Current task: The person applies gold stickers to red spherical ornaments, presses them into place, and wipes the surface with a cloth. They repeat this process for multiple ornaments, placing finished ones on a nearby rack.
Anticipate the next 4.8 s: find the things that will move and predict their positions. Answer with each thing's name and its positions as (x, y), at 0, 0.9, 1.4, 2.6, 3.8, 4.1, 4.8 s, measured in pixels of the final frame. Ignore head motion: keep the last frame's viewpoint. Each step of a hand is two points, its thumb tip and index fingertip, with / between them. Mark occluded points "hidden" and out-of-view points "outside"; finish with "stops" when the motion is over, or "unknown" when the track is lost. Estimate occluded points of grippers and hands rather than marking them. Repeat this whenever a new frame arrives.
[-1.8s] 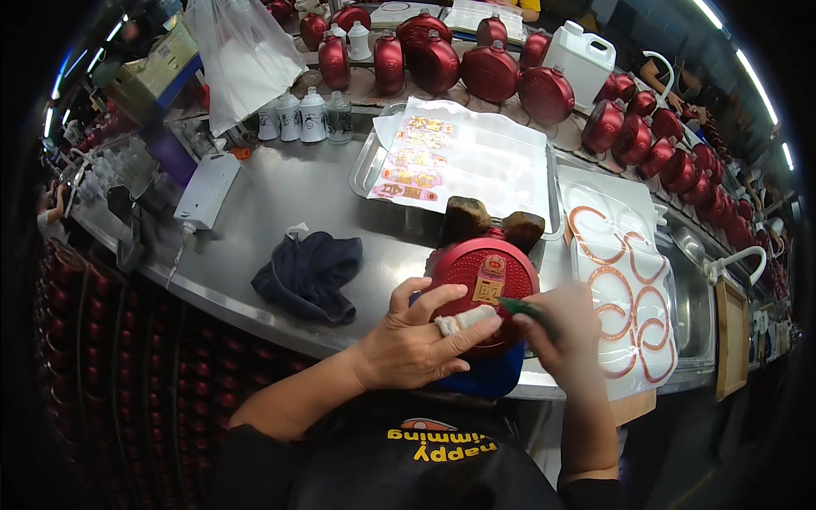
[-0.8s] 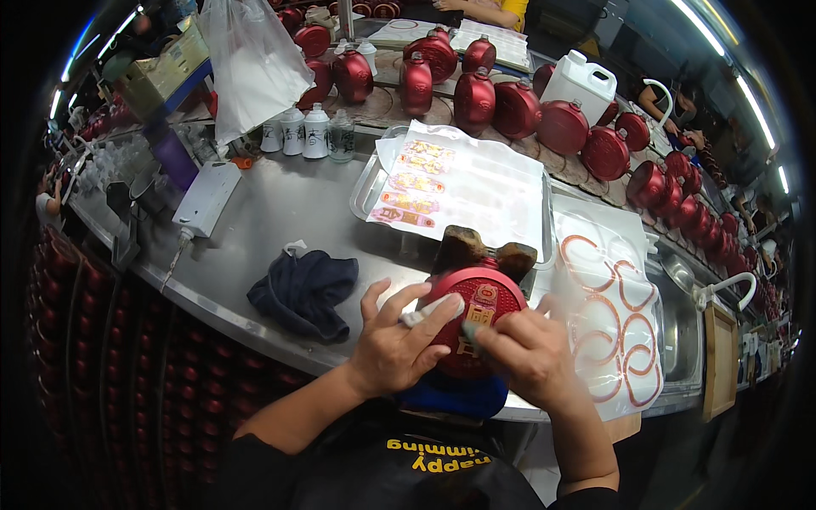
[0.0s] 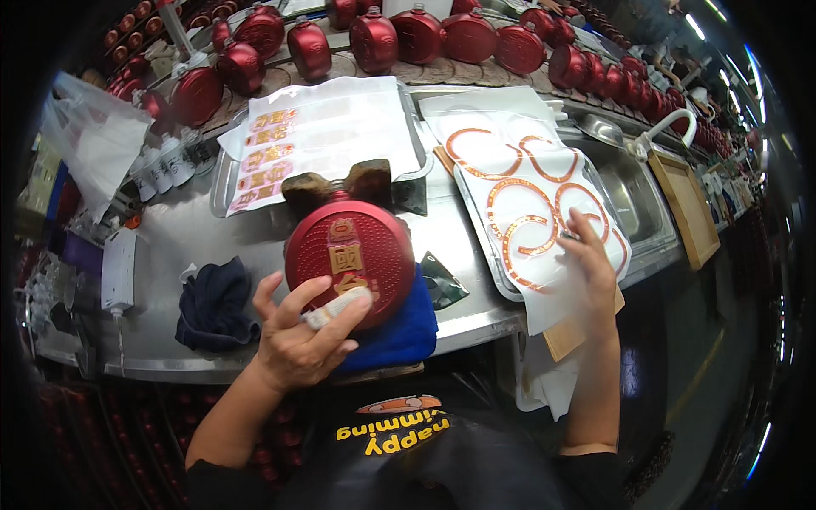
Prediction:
red round bottle with gold characters: (349, 264) (327, 268) (333, 272) (335, 251) (348, 264) stops
curved gold ring sticker: (580, 212) (580, 212) (588, 214) (388, 294) (323, 211) stops
left hand: (358, 341)/(362, 306) (321, 359)/(308, 324) (326, 354)/(318, 326) (390, 301)/(383, 297) (321, 227)/(305, 236) stops
right hand: (573, 260)/(560, 240) (592, 203)/(609, 207) (598, 188)/(602, 190) (453, 268)/(456, 263) (391, 242)/(371, 202) (394, 252)/(377, 215) (401, 216)/(409, 213)

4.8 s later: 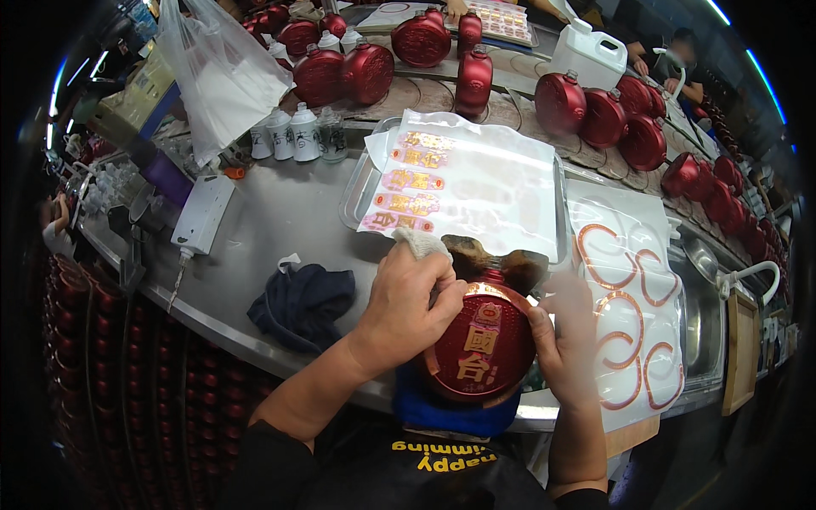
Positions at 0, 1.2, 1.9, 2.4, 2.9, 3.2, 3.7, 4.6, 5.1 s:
red round bottle with gold characters: (479, 342) (477, 343) (472, 343) (464, 344) (465, 345) (461, 345) (463, 345) (460, 343) (467, 339)
left hand: (458, 287)/(441, 287) (459, 285)/(441, 291) (458, 287)/(441, 293) (438, 324)/(435, 295) (448, 353)/(438, 291) (440, 363)/(437, 289) (437, 336)/(441, 280) (444, 373)/(433, 284) (435, 416)/(434, 342)
right hand: (535, 308)/(542, 308) (506, 323)/(504, 286) (503, 326)/(498, 287) (500, 325)/(490, 286) (504, 322)/(492, 286) (503, 320)/(493, 285) stops

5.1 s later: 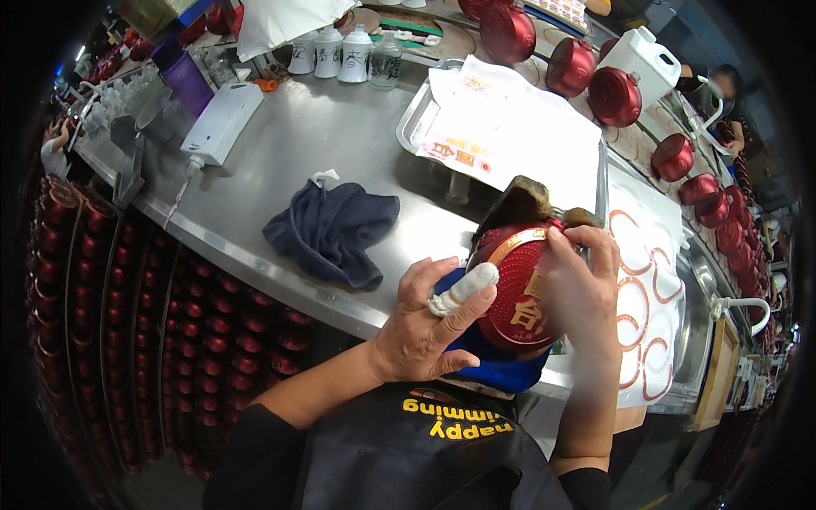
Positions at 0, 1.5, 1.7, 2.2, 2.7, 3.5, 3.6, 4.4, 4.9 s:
red round bottle with gold characters: (520, 286) (527, 295) (527, 296) (525, 304) (530, 309) (537, 308) (530, 307) (524, 287) (526, 280)
curved gold ring sticker: (528, 235) (565, 260) (566, 262) (572, 302) (572, 301) (571, 296) (572, 287) (549, 238) (548, 235)
left hand: (479, 364)/(491, 283) (550, 295)/(559, 241) (550, 297)/(562, 245) (558, 326)/(577, 278) (559, 325)/(576, 271) (555, 317)/(575, 265) (555, 317)/(576, 266) (549, 347)/(574, 301) (533, 368)/(545, 334)
right hand: (549, 269)/(552, 234) (575, 314)/(572, 320) (575, 315)/(568, 325) (555, 339)/(560, 335) (551, 349)/(552, 347) (569, 336)/(581, 300) (562, 339)/(574, 297) (534, 358)/(541, 338) (561, 353)/(575, 316)

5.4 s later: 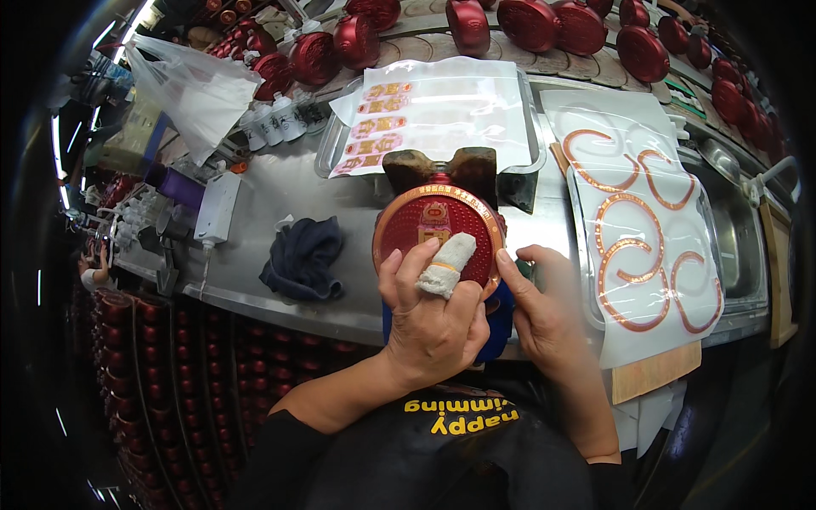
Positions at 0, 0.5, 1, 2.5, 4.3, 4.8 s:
left hand: (474, 307)/(469, 298) (489, 308)/(480, 288) (478, 307)/(480, 298) (472, 317)/(452, 292) (444, 322)/(416, 290) (418, 356)/(419, 319)
right hand: (524, 302)/(499, 252) (523, 301)/(499, 251) (523, 303)/(499, 252) (521, 315)/(492, 273) (475, 298)/(505, 226) (477, 298)/(506, 229)

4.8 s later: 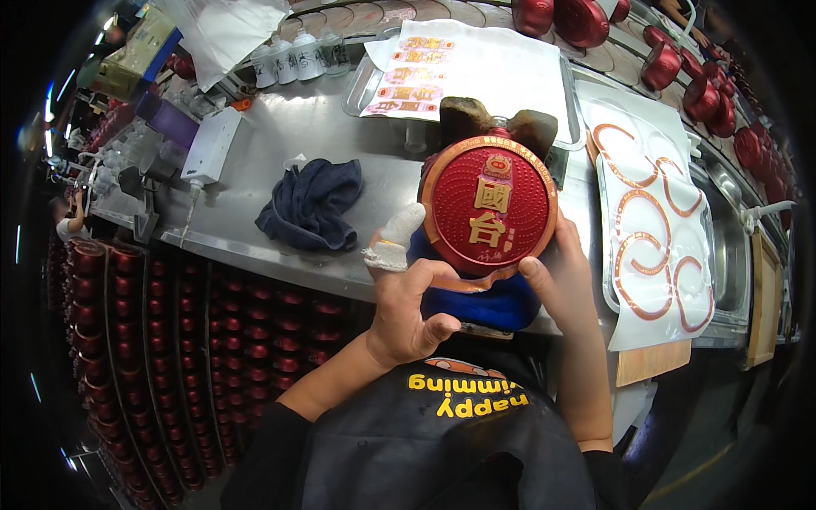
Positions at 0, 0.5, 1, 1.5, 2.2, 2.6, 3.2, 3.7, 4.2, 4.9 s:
left hand: (464, 319)/(450, 280) (453, 272)/(441, 271) (454, 262)/(439, 259) (455, 254)/(437, 248) (484, 275)/(415, 196) (484, 276)/(415, 196) (477, 262)/(417, 195) (478, 259)/(419, 195) (467, 252)/(425, 192) (477, 257)/(425, 191)
right hand: (517, 263)/(543, 201) (516, 259)/(548, 198) (505, 269)/(557, 201) (513, 266)/(555, 205) (498, 271)/(567, 204) (510, 267)/(562, 206) (510, 267)/(562, 206) (512, 262)/(568, 202) stops

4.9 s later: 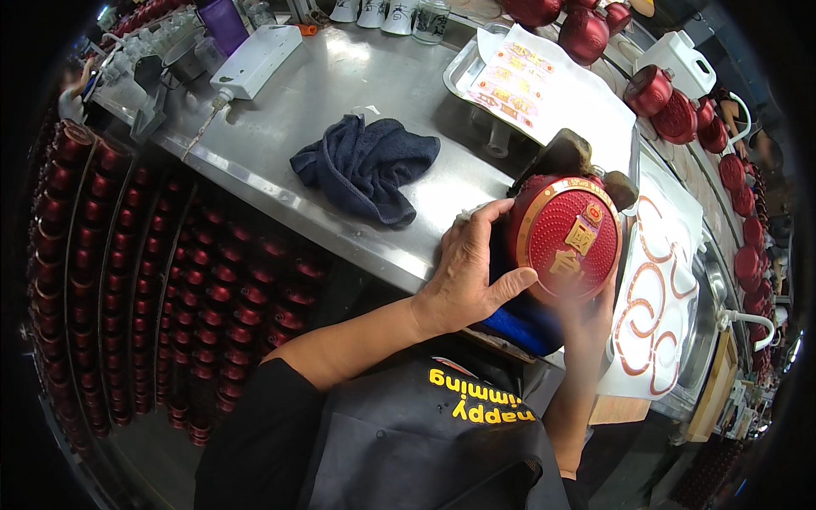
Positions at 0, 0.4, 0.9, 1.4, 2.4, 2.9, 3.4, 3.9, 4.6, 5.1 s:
left hand: (535, 281)/(504, 200) (528, 277)/(505, 200) (536, 284)/(505, 200) (535, 275)/(505, 198) (531, 285)/(507, 210) (527, 267)/(513, 255) (515, 270)/(508, 254) (521, 255)/(504, 215) (518, 263)/(503, 214) (500, 253)/(492, 220)

